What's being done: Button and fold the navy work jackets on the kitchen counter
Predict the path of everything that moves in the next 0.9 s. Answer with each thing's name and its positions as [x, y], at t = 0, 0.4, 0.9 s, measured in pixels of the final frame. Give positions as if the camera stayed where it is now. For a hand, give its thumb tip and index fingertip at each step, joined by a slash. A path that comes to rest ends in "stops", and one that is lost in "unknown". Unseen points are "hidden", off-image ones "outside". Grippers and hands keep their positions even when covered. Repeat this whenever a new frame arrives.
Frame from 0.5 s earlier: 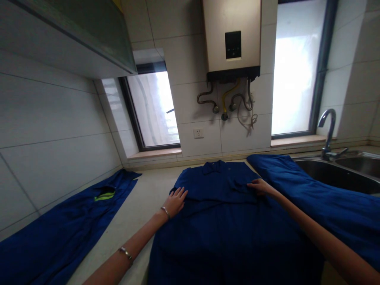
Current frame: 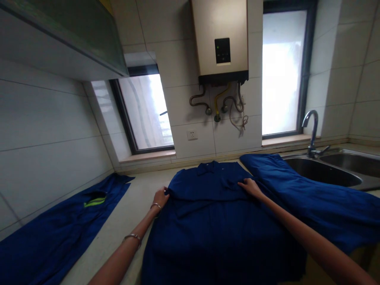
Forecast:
right hand: [238, 183]/[245, 187] [252, 184]/[255, 187] [255, 186]/[253, 184]

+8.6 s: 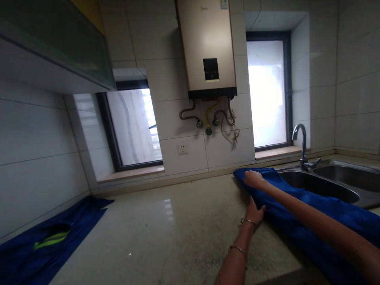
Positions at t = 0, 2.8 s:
plain navy work jacket: [309, 218] [289, 213]
navy work jacket with yellow reflective stripes: [36, 253] outside
left hand: [267, 208]/[254, 195] [98, 257]/[102, 258]

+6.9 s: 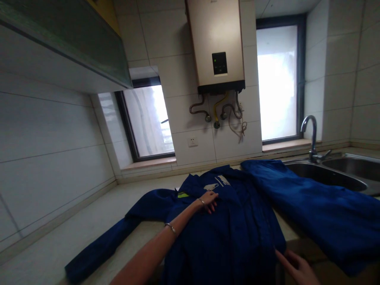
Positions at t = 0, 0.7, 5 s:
navy work jacket with yellow reflective stripes: [223, 226] [208, 229] [212, 220]
left hand: [219, 195]/[218, 197] [212, 193]/[213, 199] [185, 174]/[185, 176]
right hand: [278, 254]/[278, 256] [208, 281]/[208, 284] [224, 194]/[222, 189]

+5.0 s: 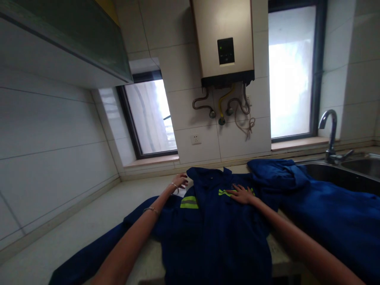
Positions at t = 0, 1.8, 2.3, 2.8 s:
navy work jacket with yellow reflective stripes: [217, 226] [210, 239] [208, 241] [221, 239]
left hand: [187, 174]/[188, 176] [217, 193]/[212, 193] unknown
right hand: [230, 196]/[228, 191] [231, 202]/[223, 201] [230, 224]/[218, 223] [310, 255]/[311, 256]

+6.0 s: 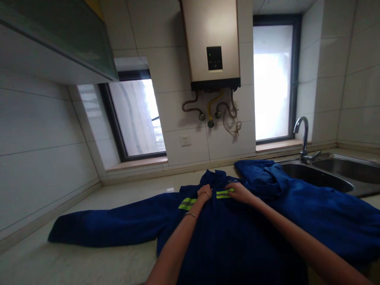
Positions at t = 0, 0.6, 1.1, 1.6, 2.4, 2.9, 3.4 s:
navy work jacket with yellow reflective stripes: [226, 236] [220, 227] [221, 238] [210, 237] [208, 230] [209, 220] [205, 228]
left hand: [214, 190]/[211, 189] [199, 190]/[194, 197] [183, 188]/[186, 187] unknown
right hand: [226, 197]/[221, 194] [265, 163]/[268, 165] [234, 175]/[235, 175] [204, 174]/[204, 177] [210, 204]/[211, 194] [208, 185]/[211, 180] [210, 182]/[212, 179]

